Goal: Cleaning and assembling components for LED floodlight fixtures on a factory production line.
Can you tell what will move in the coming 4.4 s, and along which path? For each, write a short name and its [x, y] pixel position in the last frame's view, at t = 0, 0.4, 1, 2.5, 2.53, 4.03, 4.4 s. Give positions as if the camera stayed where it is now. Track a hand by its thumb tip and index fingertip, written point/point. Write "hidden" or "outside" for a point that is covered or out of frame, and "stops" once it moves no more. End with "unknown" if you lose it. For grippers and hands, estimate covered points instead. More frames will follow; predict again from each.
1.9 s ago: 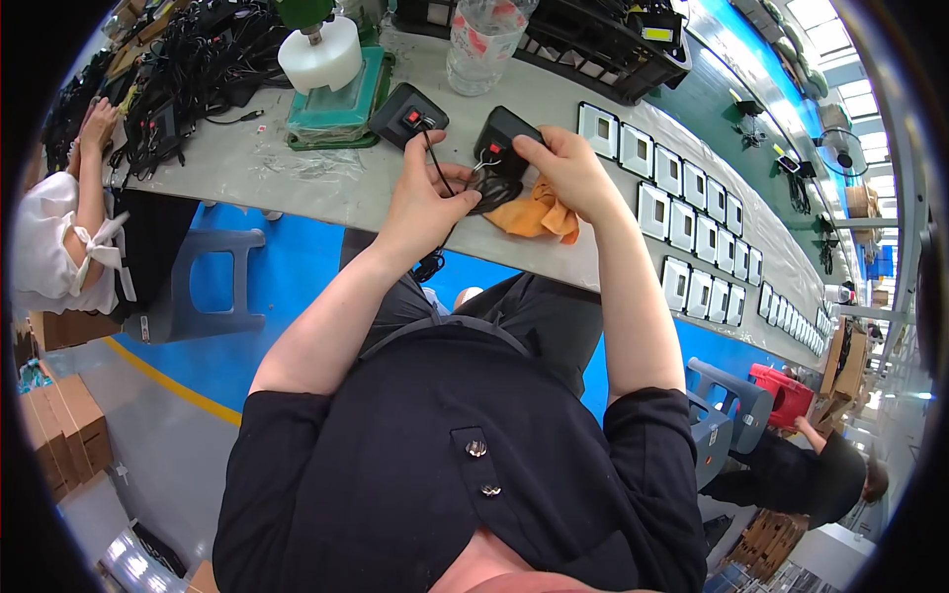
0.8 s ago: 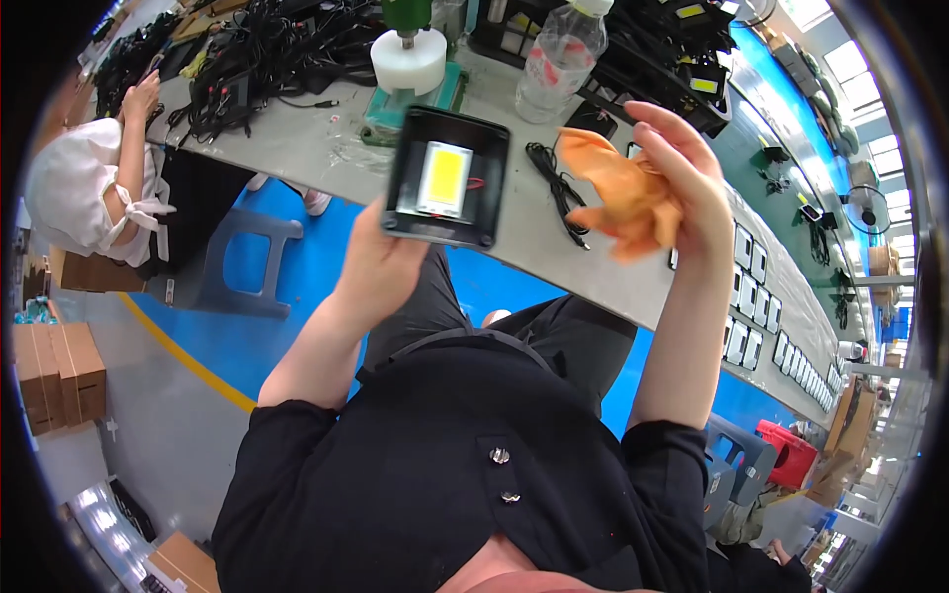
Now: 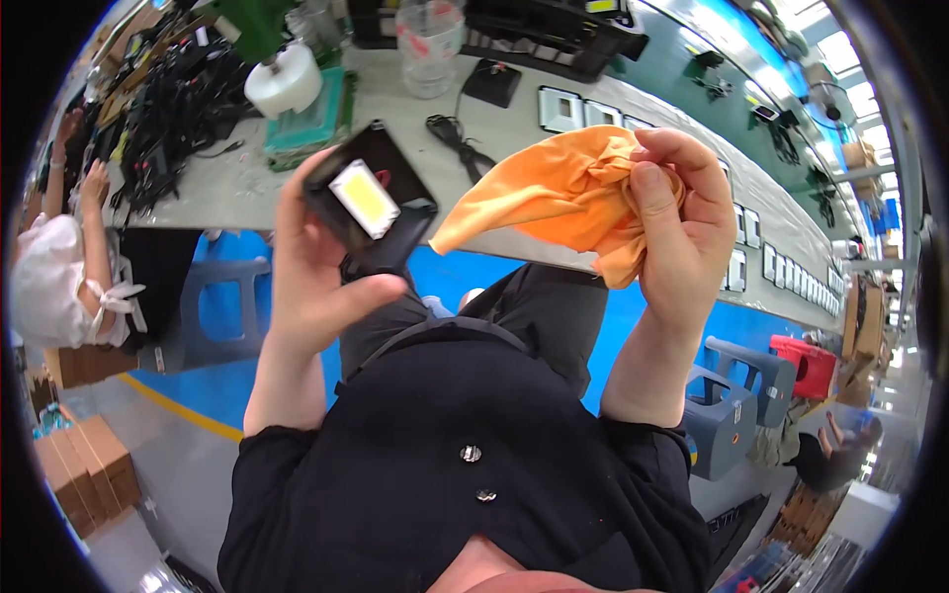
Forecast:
black LED floodlight housing with cable: [369, 197] [495, 283] [483, 264] [447, 221] [447, 221] [680, 420] [915, 358]
orange cleaning cloth: [571, 196] [581, 230] [497, 232] [507, 242] [515, 256] [648, 465] [882, 387]
left hand: [402, 287]/[328, 150] [460, 396]/[487, 204] [472, 366]/[477, 190] [406, 340]/[437, 171] [410, 344]/[433, 170] [635, 310]/[670, 281] [594, 223]/[613, 196]
right hand: [642, 168]/[643, 134] [576, 229]/[583, 158] [531, 254]/[519, 222] [540, 243]/[477, 204] [548, 260]/[476, 220] [694, 426]/[681, 421] unknown

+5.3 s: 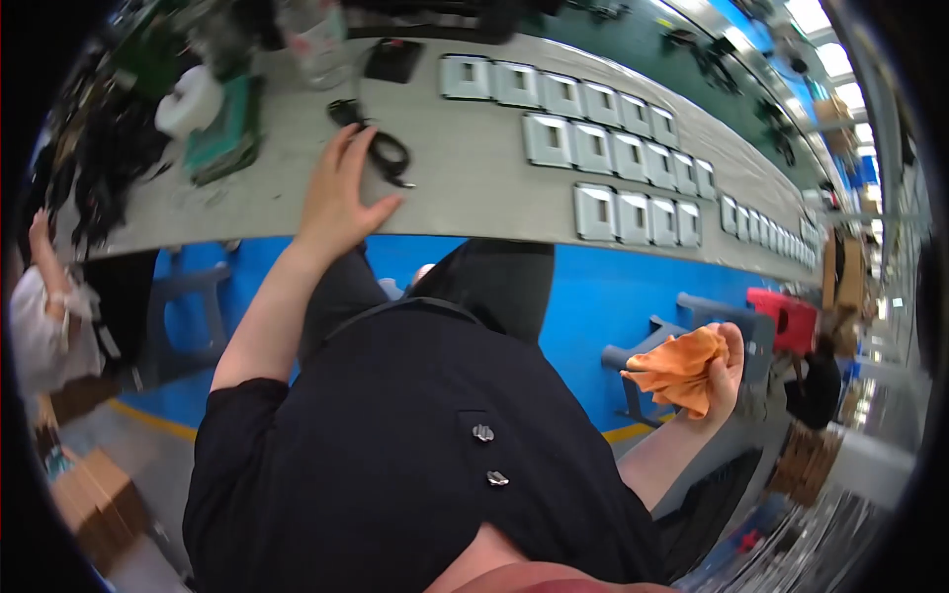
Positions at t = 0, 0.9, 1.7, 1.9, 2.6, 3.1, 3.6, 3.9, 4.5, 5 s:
black LED floodlight housing with cable: [393, 59] [370, 95] [367, 174] [369, 166] [370, 208] [337, 181] [343, 215] [317, 183] [364, 172] [494, 213]
orange cleaning cloth: [679, 369] [529, 287] [407, 165] [349, 219] [407, 199] [325, 240] [369, 192] [444, 301] [476, 268] [462, 310]
left hand: [389, 198]/[368, 128] [374, 107]/[373, 74] [294, 205]/[346, 104] [297, 216]/[341, 108] [310, 261]/[350, 128] [280, 245]/[326, 117] [251, 256]/[318, 133] [233, 236]/[293, 112] [321, 225]/[351, 82] [471, 252]/[490, 131]
right hand: [722, 363]/[722, 323] [534, 263]/[527, 240] [417, 194]/[380, 164] [395, 230]/[357, 206] [411, 223]/[377, 200] [396, 241]/[347, 222] [405, 205]/[360, 177] [483, 280]/[441, 238] [501, 259]/[488, 192] [479, 241]/[464, 212]

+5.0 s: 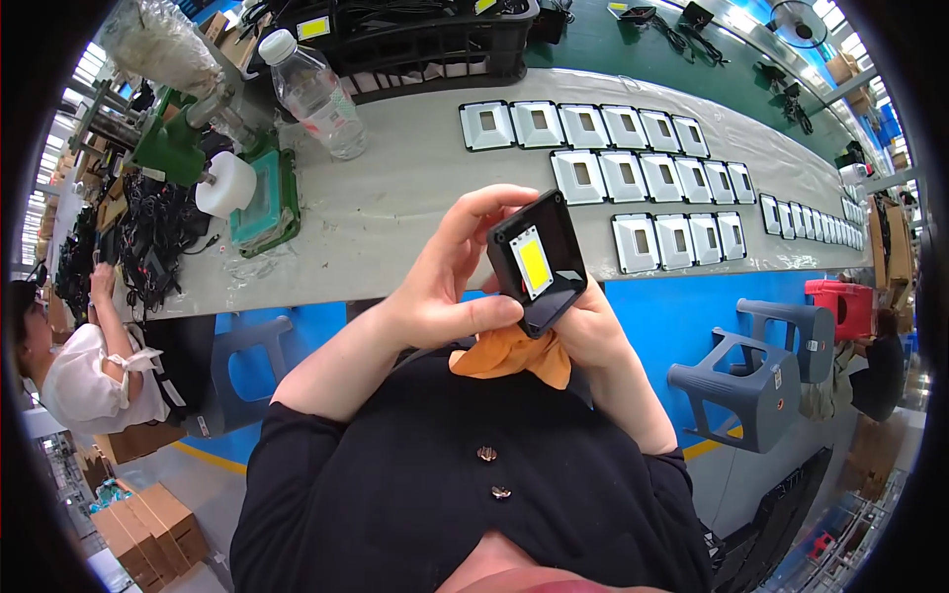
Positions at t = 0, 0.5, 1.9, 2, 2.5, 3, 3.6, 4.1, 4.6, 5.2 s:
black LED floodlight housing with cable: [535, 262] [515, 248] [408, 226] [408, 225] [410, 225] [402, 218] [266, 238] [269, 200] [247, 220] [253, 197]
orange cleaning cloth: [512, 356] hidden [460, 294] [494, 286] [474, 289] [462, 289] [333, 278] [308, 256] [183, 209] [228, 196]
left hand: [512, 308]/[521, 182] [487, 153]/[471, 86] [413, 258]/[387, 205] [412, 259]/[385, 206] [412, 259]/[382, 213] [410, 253]/[381, 205] [280, 264]/[218, 222] [267, 218]/[235, 171] [253, 223]/[236, 178] [261, 213]/[242, 164]
right hand: [524, 289]/[508, 260] [552, 239]/[546, 227] [439, 227]/[435, 193] [459, 227]/[452, 191] [443, 245]/[441, 207] [426, 247]/[395, 201] [296, 238]/[286, 215] [277, 191]/[288, 148] [98, 183]/[137, 169] [149, 136]/[156, 84]

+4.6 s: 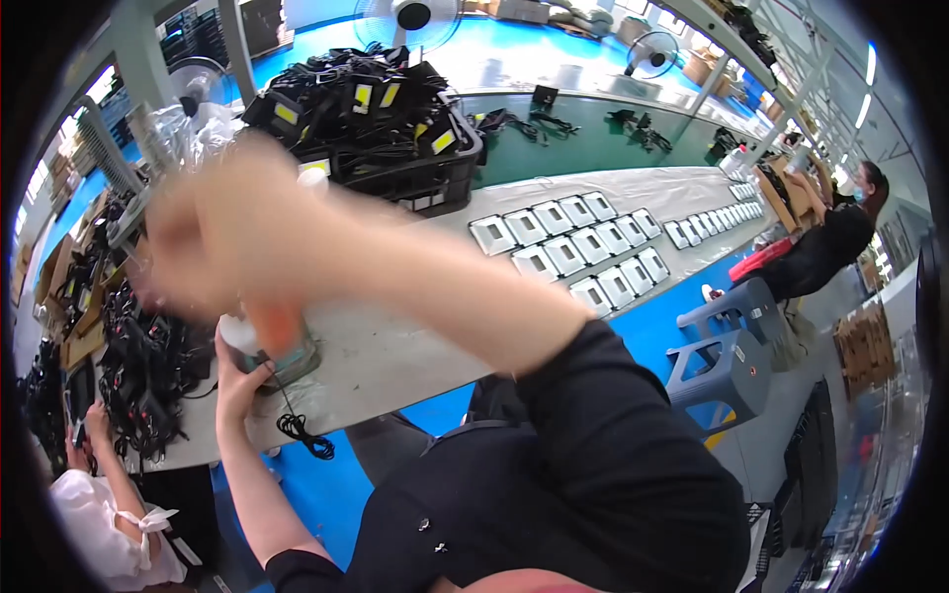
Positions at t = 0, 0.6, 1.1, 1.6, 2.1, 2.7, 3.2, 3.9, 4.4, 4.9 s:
black LED floodlight housing with cable: [255, 356] [256, 333] [328, 388] [80, 323] hidden hidden hidden hidden hidden hidden
orange cleaning cloth: [274, 322] [306, 314] [440, 432] [593, 379] [616, 371] [649, 381] [641, 309] [555, 284] [520, 333] [544, 285]
black LED floodlight housing with cable: hidden hidden hidden hidden [437, 61] outside [552, 226] [507, 302] [517, 290] [536, 304]
left hand: [265, 358]/[235, 314] [267, 349]/[239, 300] [341, 425]/[304, 363] [82, 323]/[52, 301] [449, 83]/[445, 24] outside [563, 272]/[524, 173] [523, 327]/[479, 277] [534, 321]/[505, 288] [546, 328]/[532, 292]
right hand: [165, 275]/[206, 274] [229, 240]/[223, 188] [373, 393]/[358, 401] [584, 327]/[563, 327] [609, 332]/[591, 330] [650, 348]/[640, 340] [655, 295]/[653, 270] [531, 287]/[545, 262] [533, 324]/[528, 312] [555, 311]/[553, 296]

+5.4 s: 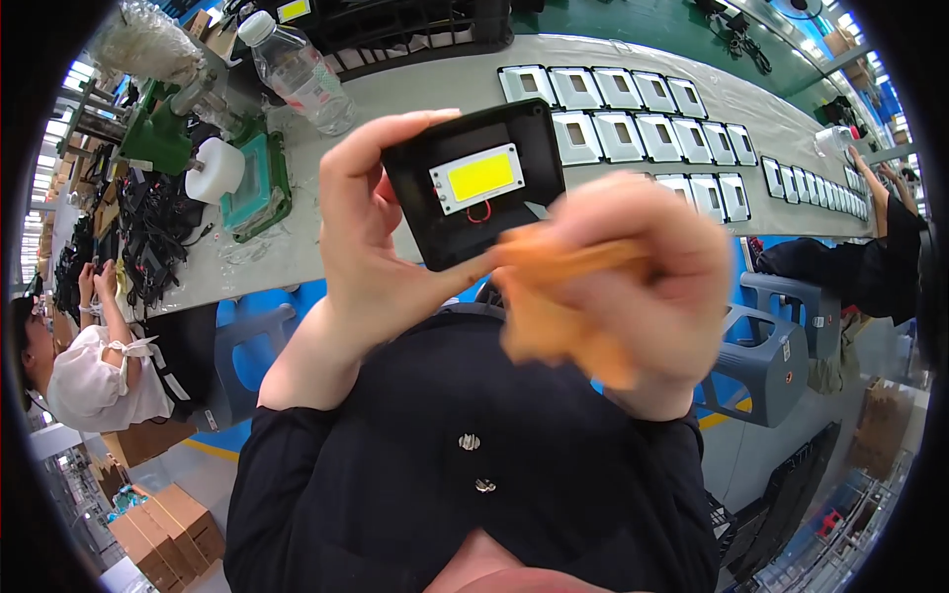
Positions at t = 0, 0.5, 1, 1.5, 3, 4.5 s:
orange cleaning cloth: [560, 296] [592, 324] [618, 343] [527, 346] hidden [498, 209]
black LED floodlight housing with cable: [477, 181] [578, 225] [673, 285] [565, 258] [516, 307] [426, 179]
square silver reflector cover: [577, 138] [577, 138] [569, 140] [430, 173] [356, 200] hidden
left hand: [514, 263]/[415, 114] [544, 338]/[557, 116] [557, 184]/[569, 140] [429, 218]/[427, 170] [494, 391]/[448, 225] [428, 213]/[408, 155]
right hand: [562, 264]/[554, 226] [606, 215]/[566, 193] [695, 264]/[644, 235] [600, 244]/[561, 202] [544, 287]/[517, 211] [439, 185]/[456, 168]

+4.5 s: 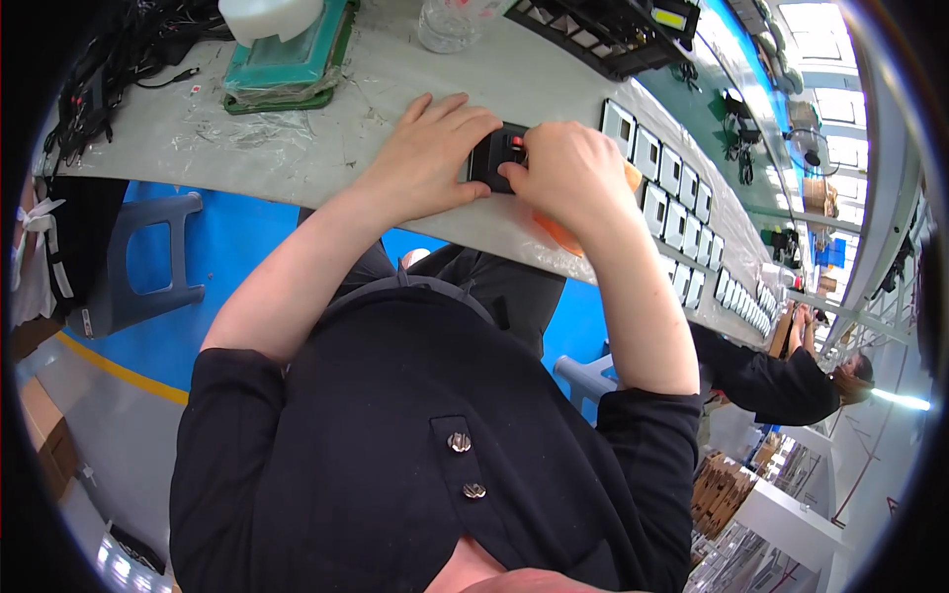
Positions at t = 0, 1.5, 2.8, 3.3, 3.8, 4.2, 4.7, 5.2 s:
orange cleaning cloth: [564, 230] [363, 157] [654, 136] outside outside [716, 191] [691, 325] [656, 278]
black LED floodlight housing with cable: [501, 157] [287, 56] [271, 70] hidden hidden hidden hidden hidden
black LED floodlight housing with cable: hidden hidden hidden hidden hidden [655, 166] [633, 235] [666, 257]
left hand: [477, 188]/[497, 122] [278, 83]/[248, 11] [249, 109]/[248, 12] unknown
right hand: [518, 174]/[538, 166] [308, 85]/[334, 44] [674, 7]/outside unknown

